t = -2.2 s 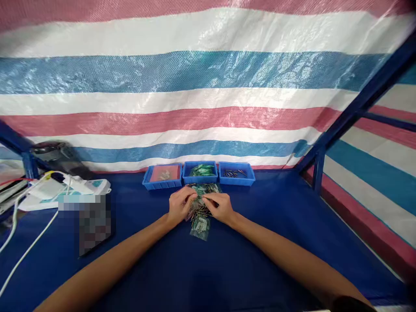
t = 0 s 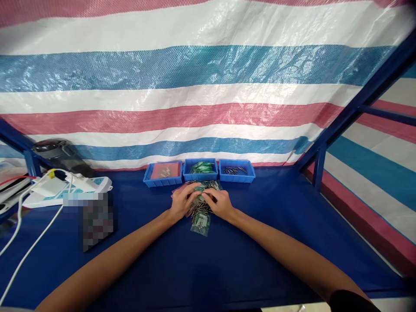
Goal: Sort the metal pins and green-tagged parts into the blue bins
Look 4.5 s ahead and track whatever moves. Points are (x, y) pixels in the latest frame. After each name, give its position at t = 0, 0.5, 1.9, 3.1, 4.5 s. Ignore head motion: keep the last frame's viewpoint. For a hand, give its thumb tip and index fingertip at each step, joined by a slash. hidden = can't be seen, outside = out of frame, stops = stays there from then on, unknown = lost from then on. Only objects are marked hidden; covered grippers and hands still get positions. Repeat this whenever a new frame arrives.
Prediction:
right hand: (204, 195)/(201, 196) (204, 196)/(200, 198) (209, 189)/(206, 188) stops

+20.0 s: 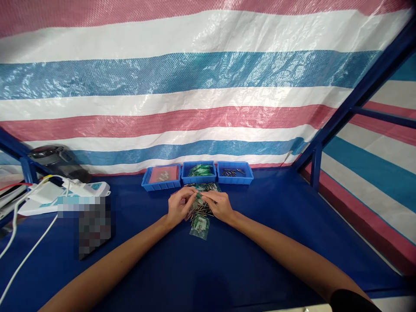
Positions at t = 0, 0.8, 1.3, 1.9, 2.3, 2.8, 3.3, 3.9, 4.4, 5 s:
left hand: (195, 196)/(194, 195) (195, 195)/(193, 195) (195, 196)/(194, 195) (195, 196)/(194, 196) (195, 196)/(194, 197) (195, 195)/(193, 195) (195, 196)/(193, 194) (195, 195)/(196, 193) (198, 196)/(200, 188) (192, 195)/(196, 191)

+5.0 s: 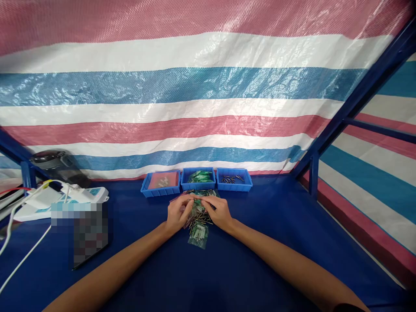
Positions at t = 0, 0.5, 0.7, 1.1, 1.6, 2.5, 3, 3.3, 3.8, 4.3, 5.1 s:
thin metal pin: hidden (201, 198) (200, 201) (222, 173) hidden hidden hidden hidden hidden hidden hidden
left hand: (192, 202)/(195, 198) (195, 201)/(198, 195) (196, 201)/(197, 194) (194, 198)/(195, 203) (192, 197)/(196, 200) (198, 197)/(200, 190) (194, 197)/(199, 195) (196, 198)/(199, 192) (198, 200)/(199, 196) (197, 201)/(201, 198) (197, 201)/(199, 195)
right hand: (204, 201)/(198, 199) (204, 203)/(199, 198) (202, 204)/(199, 204) (225, 176)/(222, 181) (215, 204)/(219, 205) (205, 196)/(202, 199) (203, 200)/(203, 206) (204, 201)/(201, 198) (203, 202)/(199, 204) (203, 201)/(204, 208) (204, 202)/(201, 202)

